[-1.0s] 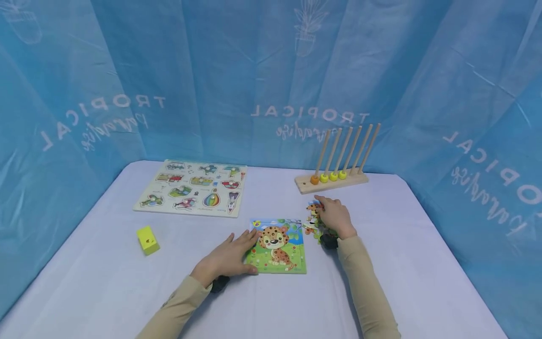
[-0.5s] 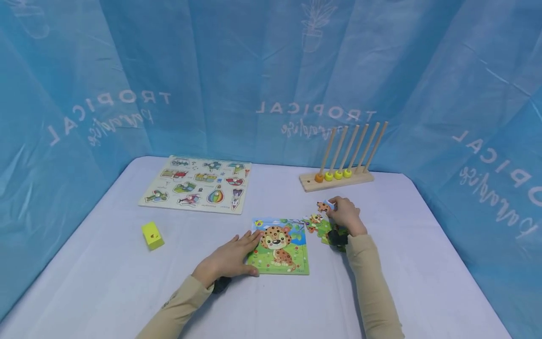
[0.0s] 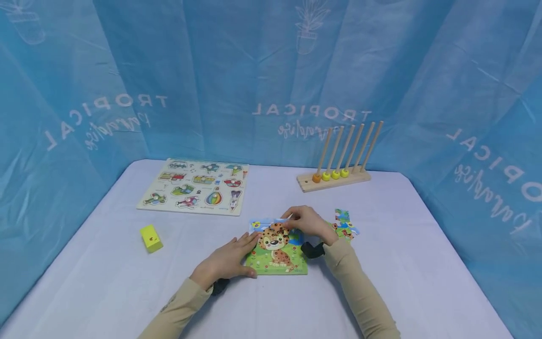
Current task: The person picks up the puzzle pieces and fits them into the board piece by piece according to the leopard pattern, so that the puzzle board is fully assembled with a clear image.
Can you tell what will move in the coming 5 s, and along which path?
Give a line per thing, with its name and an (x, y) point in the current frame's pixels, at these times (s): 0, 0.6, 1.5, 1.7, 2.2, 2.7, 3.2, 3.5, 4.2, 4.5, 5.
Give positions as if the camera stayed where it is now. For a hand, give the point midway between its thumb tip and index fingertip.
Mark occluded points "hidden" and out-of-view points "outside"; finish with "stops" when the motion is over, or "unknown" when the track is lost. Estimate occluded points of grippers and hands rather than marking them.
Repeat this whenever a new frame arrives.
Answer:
sky and leaves corner puzzle piece: (342, 216) (342, 216) (343, 210) (335, 206) (292, 225) stops
leopard cheek and grass puzzle piece: (315, 219) (315, 219) (315, 219) (315, 219) hidden hidden hidden hidden (321, 216) (310, 216) (264, 242)
right hand: (279, 220) (275, 217) (334, 207) (325, 203) (284, 223) (283, 226) (286, 223) (298, 218) (310, 215) (308, 213) (264, 239)

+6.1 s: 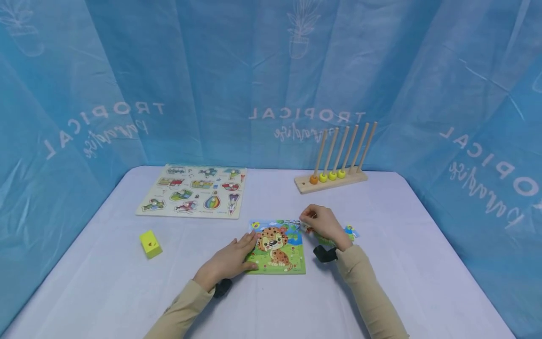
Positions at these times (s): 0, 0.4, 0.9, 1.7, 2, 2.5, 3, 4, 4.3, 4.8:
leopard face puzzle piece: (311, 224) (311, 223) (311, 222) (310, 216) (295, 219) (271, 244) stops
right hand: (293, 218) (305, 222) (303, 222) (306, 214) (294, 214) (267, 235) (265, 237) (269, 239) (306, 227) (319, 223)

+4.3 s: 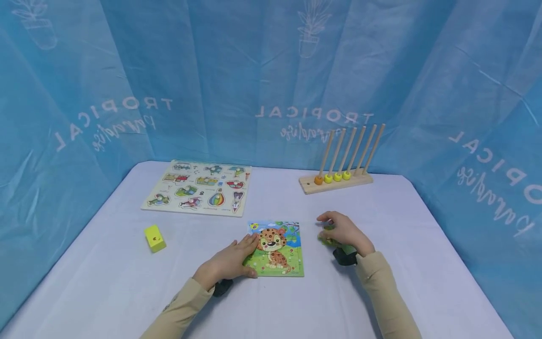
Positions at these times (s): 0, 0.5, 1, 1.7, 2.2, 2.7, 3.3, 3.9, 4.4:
green grass corner puzzle piece: (329, 228) (332, 229) (308, 229) (262, 264) stops
leopard body puzzle piece: (329, 239) (329, 239) (329, 239) (329, 239) (329, 239) (329, 239) (329, 237) (328, 231) (285, 255)
right hand: (310, 227) (323, 224) (306, 227) (258, 256) (255, 255) (252, 256) (319, 234) (317, 232) (278, 252)

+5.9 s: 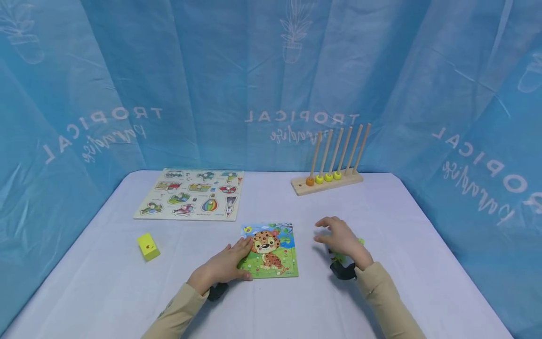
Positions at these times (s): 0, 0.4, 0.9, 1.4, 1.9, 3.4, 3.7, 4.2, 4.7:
sky and leopard ear puzzle piece: hidden (343, 231) (329, 227) (298, 236) (259, 229) (252, 232) stops
grass and leopard tail puzzle piece: (336, 255) (336, 255) (336, 255) (336, 255) (336, 255) (330, 249) (310, 243) (285, 261) (286, 263)
right hand: (308, 232) (333, 229) (323, 221) (293, 233) (254, 224) (321, 247) (305, 237) (282, 253) (279, 253)

